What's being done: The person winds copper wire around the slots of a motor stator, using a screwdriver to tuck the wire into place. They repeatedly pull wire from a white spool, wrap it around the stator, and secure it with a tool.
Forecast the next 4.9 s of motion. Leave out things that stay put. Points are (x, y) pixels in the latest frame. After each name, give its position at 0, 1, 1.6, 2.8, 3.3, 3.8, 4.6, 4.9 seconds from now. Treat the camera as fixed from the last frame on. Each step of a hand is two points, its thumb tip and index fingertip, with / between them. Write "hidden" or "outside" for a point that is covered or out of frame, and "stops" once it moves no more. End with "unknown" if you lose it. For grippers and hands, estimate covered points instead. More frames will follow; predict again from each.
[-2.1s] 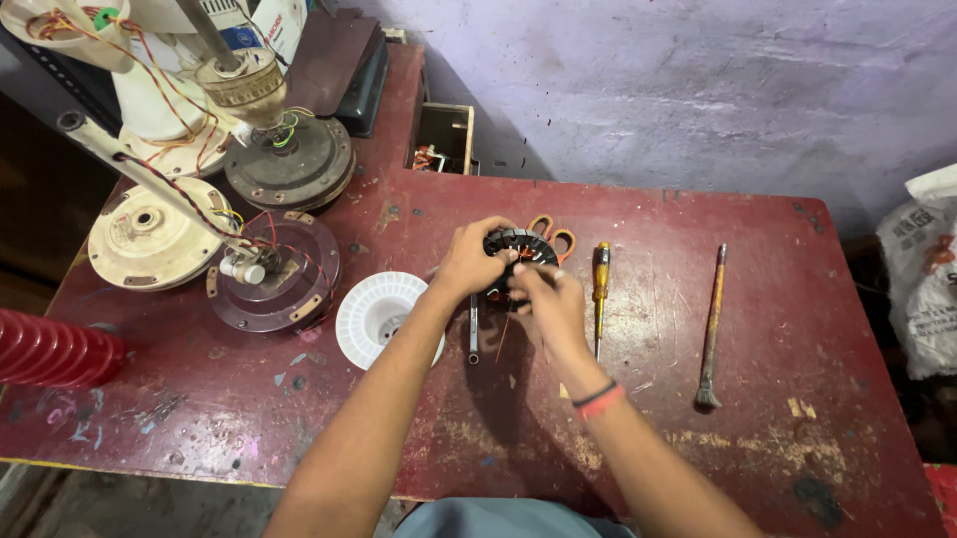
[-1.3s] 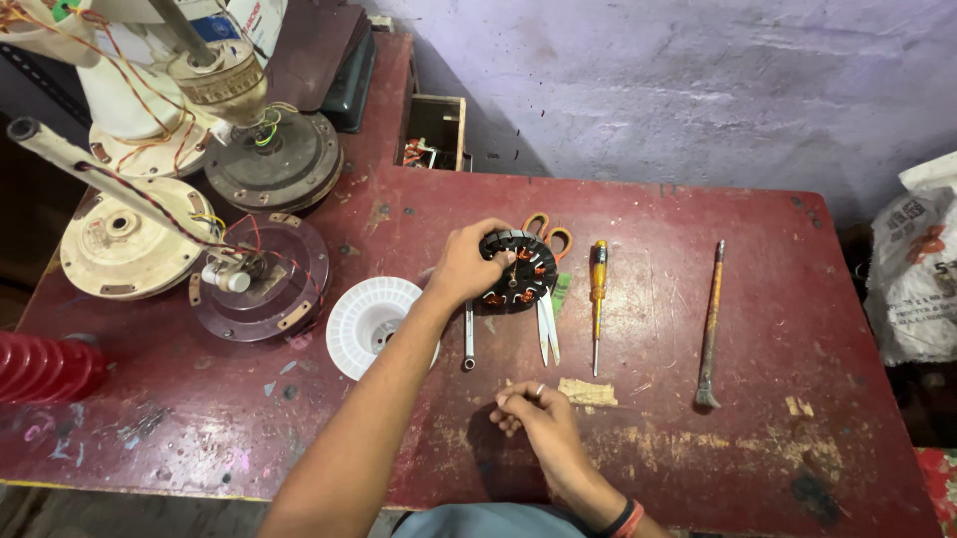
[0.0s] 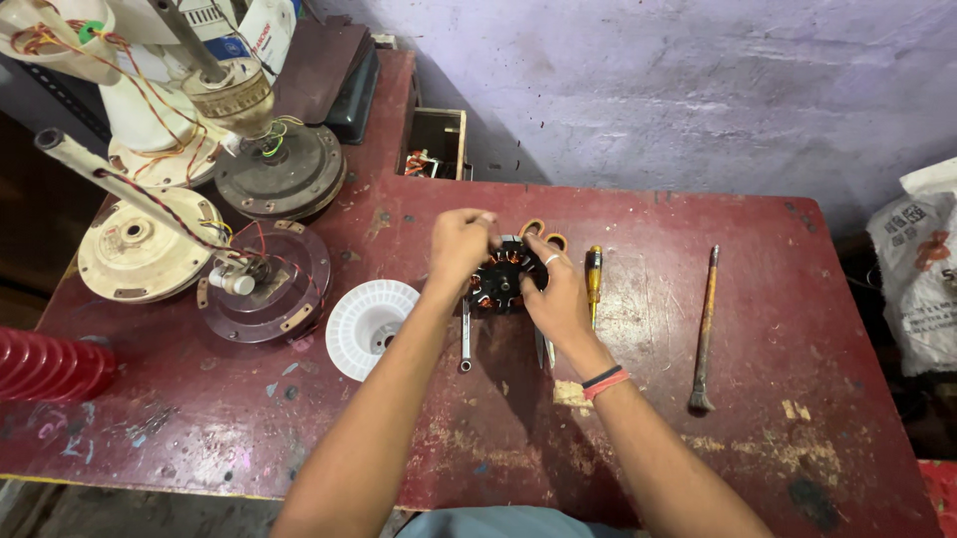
white plastic wire spool: (378, 330) (378, 330) (378, 330) (407, 263) (477, 333) (414, 261) (452, 358) (453, 374)
thin copper wire strand: hidden (482, 301) (504, 369) (397, 409) (492, 275) (423, 340) (472, 291) (433, 283)
left hand: (490, 216)/(499, 221) (463, 269)/(478, 264) (480, 398)/(491, 384) (412, 275)/(347, 216) (466, 341)/(445, 256) (424, 283)/(363, 222) (436, 384)/(443, 292) (438, 398)/(447, 317)
right hand: (527, 276)/(531, 236) (515, 271)/(530, 237) (515, 270)/(531, 235) (400, 464)/(427, 466) (516, 242)/(515, 235) (449, 372)/(434, 362) (501, 271)/(499, 254) (508, 269)/(509, 257)

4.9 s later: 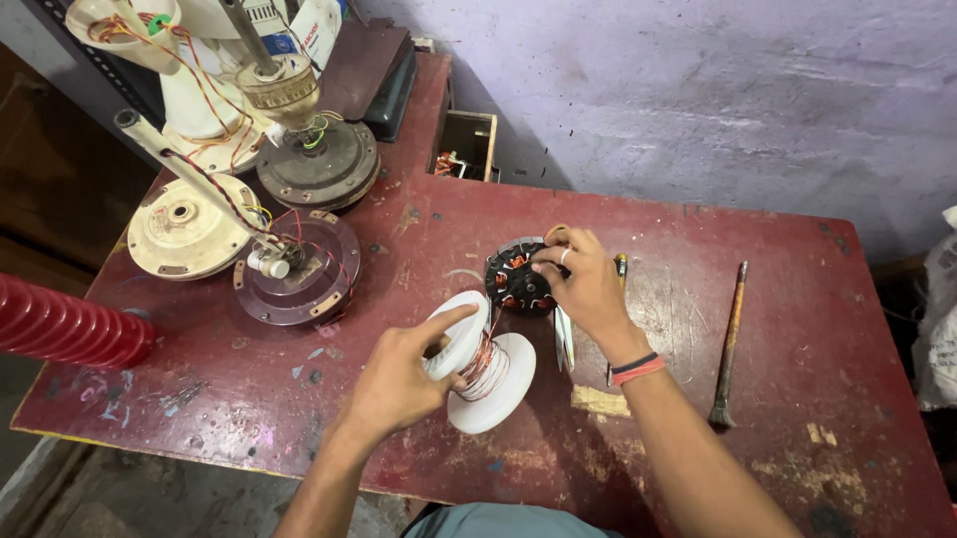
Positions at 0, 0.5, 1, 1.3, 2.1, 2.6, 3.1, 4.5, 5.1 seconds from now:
white plastic wire spool: (478, 363) (469, 314) (365, 314) (385, 354) (395, 359) stops
thin copper wire strand: (464, 275) (463, 274) (463, 274) (463, 274) hidden hidden (504, 310) (532, 303) (531, 298)
left hand: (462, 385)/(476, 306) (469, 349)/(503, 287) (380, 348)/(395, 279) (406, 381)/(413, 322) (513, 257)/(502, 251) (487, 236)/(483, 238) (503, 317)/(505, 314) (530, 269)/(536, 245) (531, 265)/(528, 247)
right hand: (538, 267)/(539, 254) (539, 224)/(544, 223) (528, 255)/(537, 236) (526, 253)/(533, 235) (519, 253)/(528, 234) (514, 257)/(527, 235) (525, 255)/(535, 238) (542, 280)/(535, 284) (532, 306)/(525, 310)

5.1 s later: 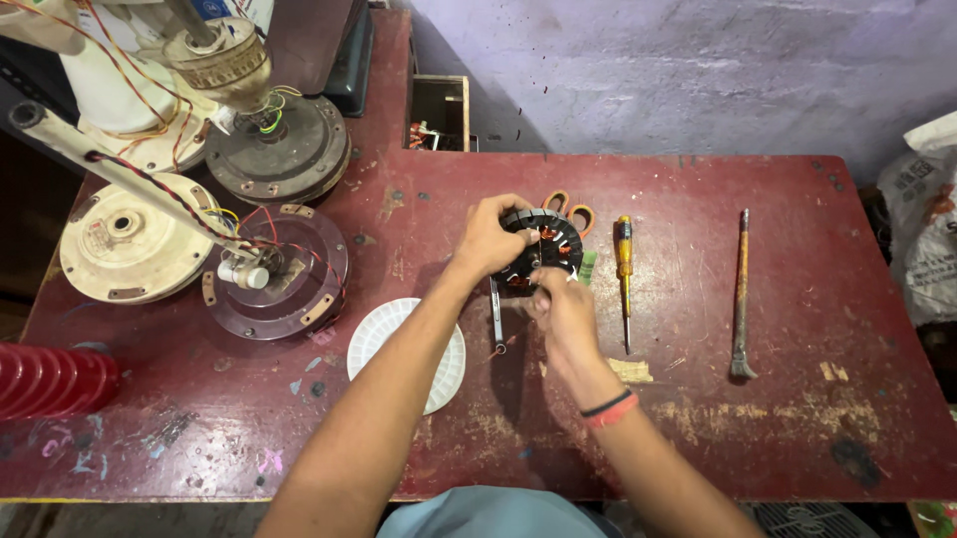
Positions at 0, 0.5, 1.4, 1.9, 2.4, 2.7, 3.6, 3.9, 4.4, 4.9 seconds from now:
yellow screwdriver: (624, 279) (624, 279) (624, 279) (624, 279) (646, 242) (645, 227) (678, 247) (642, 253) (634, 269) (634, 269)
thin copper wire strand: (538, 269) (524, 337) (526, 334) (529, 328) (533, 322) stops
left hand: (535, 234)/(530, 215) (531, 238)/(527, 219) (531, 240)/(530, 219) (520, 239)/(535, 217) (533, 242)/(529, 220) (534, 244)/(529, 220) (534, 244)/(531, 220) (534, 226)/(521, 218) (539, 249)/(536, 246) (526, 197)/(531, 202)
right hand: (543, 278)/(536, 283) (517, 389)/(502, 392) (521, 375)/(510, 377) (628, 295)/(653, 274) (624, 270)/(621, 267) (593, 237)/(591, 228) (616, 250)/(622, 242) (628, 279)/(636, 273) (589, 250)/(604, 223) (553, 240)/(564, 205)

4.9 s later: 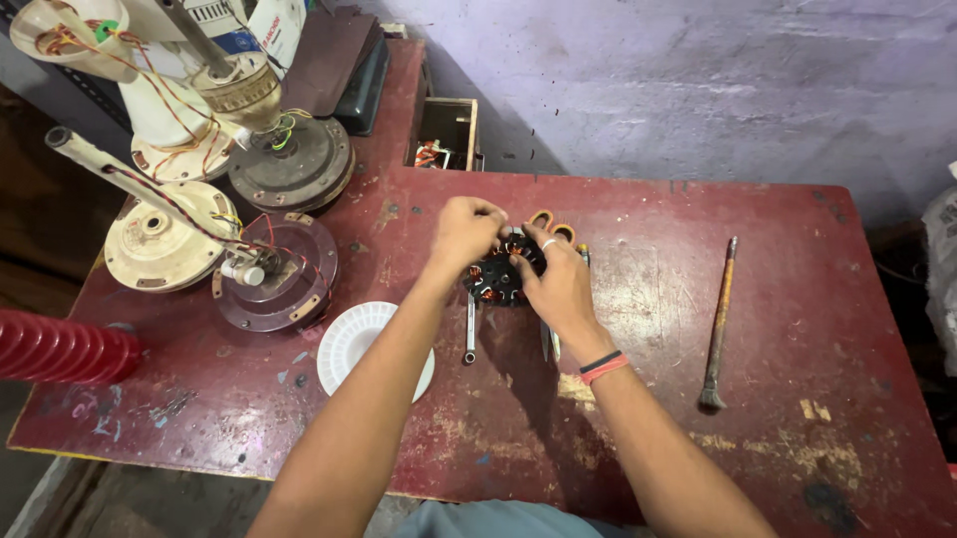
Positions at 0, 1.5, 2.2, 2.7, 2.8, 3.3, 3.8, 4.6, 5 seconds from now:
thin copper wire strand: (490, 334) (490, 334) (512, 276) (502, 351) (504, 341) (500, 345) (507, 356) (496, 340) (492, 328)
left hand: (499, 216)/(505, 220) (475, 271)/(468, 233) (507, 254)/(506, 230) (509, 253)/(503, 234) (507, 252)/(503, 233) (505, 251)/(501, 231) (504, 252)/(500, 234) (496, 229)/(508, 227) (493, 238)/(511, 217)
right hand: (516, 258)/(530, 225) (536, 262)/(539, 235) (516, 265)/(514, 271) (502, 388)/(492, 396) (504, 377)/(491, 382) (512, 268)/(509, 273) (496, 424)/(490, 429) (517, 262)/(515, 258) (521, 237)/(521, 231)

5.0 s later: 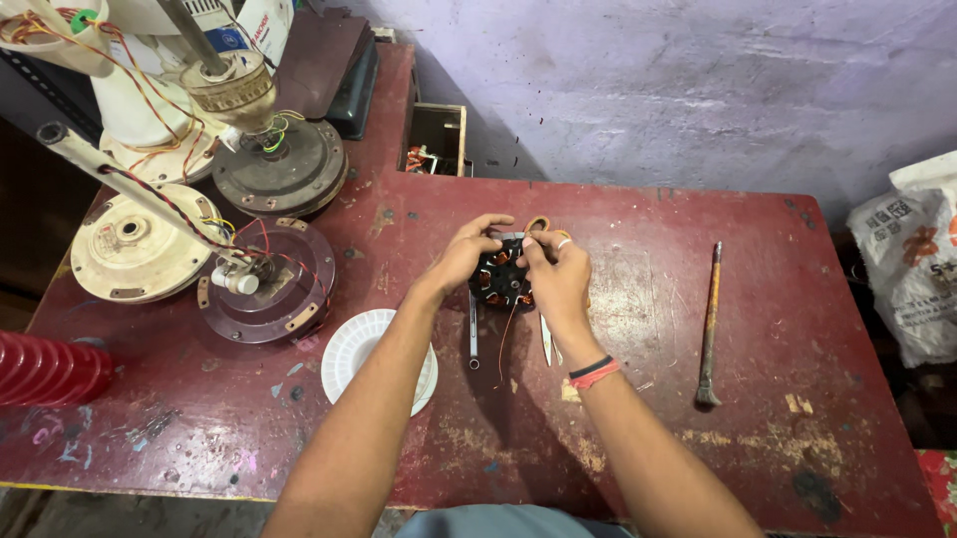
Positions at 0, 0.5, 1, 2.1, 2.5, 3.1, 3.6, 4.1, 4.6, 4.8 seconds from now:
black motor stator with copper coils: (505, 273) (504, 270) (516, 271) (518, 265) (520, 270) (526, 273) (525, 283) stops
white plastic wire spool: (380, 363) (380, 363) (380, 363) (380, 363) (380, 363) (380, 363) (377, 366) (421, 332) (456, 317) (460, 319)
thin copper wire strand: (505, 332) (506, 344) (514, 366) (524, 280) (524, 289) (520, 350) (483, 396) (455, 281) hidden hidden
left hand: (496, 243)/(513, 222) (495, 245)/(511, 236) (504, 249)/(511, 240) (513, 255)/(512, 244) (515, 254)/(511, 244) (518, 254)/(508, 229) (451, 369)/(399, 317) (401, 312)/(379, 268) (452, 317)/(424, 245) (456, 328)/(439, 248)
right hand: (529, 241)/(527, 235) (513, 256)/(508, 245) (517, 304)/(507, 302) (525, 263)/(523, 265) (528, 305)/(523, 308) (522, 440)/(512, 442) (483, 410)/(482, 404) (472, 407)/(494, 340) (529, 302)/(519, 247) (541, 296)/(496, 263)

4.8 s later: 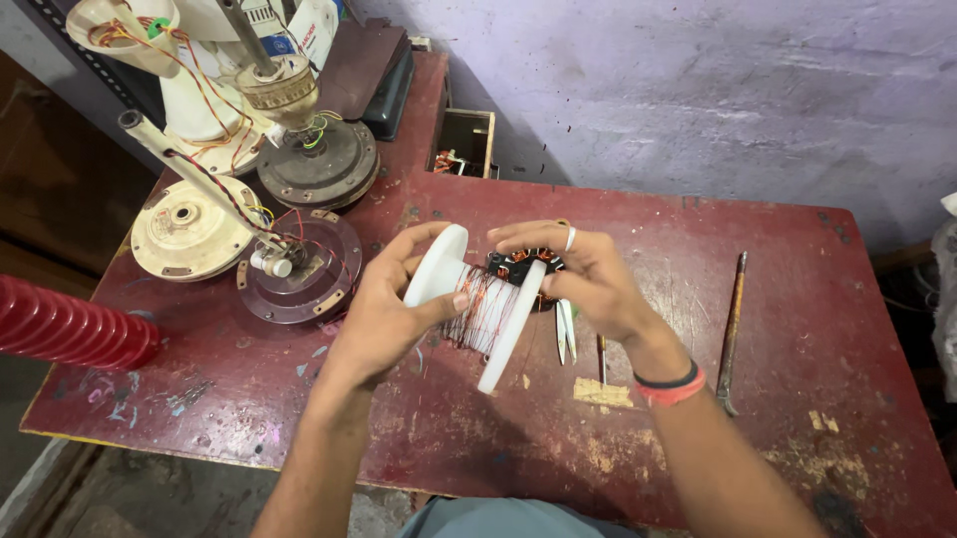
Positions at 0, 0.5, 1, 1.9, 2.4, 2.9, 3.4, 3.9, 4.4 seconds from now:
black motor stator with copper coils: (528, 273) (528, 273) (528, 273) (528, 273) (528, 273) (528, 273) (528, 273) (528, 273) (537, 255)
white plastic wire spool: (476, 305) (500, 331) (494, 320) (450, 257) (471, 301) (421, 314) (412, 357) stops
thin copper wire strand: hidden hidden (505, 263) (429, 355) (452, 312) (473, 273) (473, 261) hidden hidden
left hand: (469, 307)/(458, 233) (484, 349)/(492, 243) (474, 326)/(477, 222) (448, 259)/(407, 188) (453, 292)/(424, 206) (438, 331)/(455, 262) (469, 368)/(442, 304) (498, 264)/(489, 219) (527, 260)/(531, 236)
right hand: (551, 283)/(510, 248) (512, 287)/(505, 264) (520, 274)/(503, 260) (465, 376)/(446, 368) (496, 277)/(486, 271) (497, 289)/(494, 284) (519, 305)/(522, 289) (557, 342)/(553, 329) (550, 250)/(576, 205)

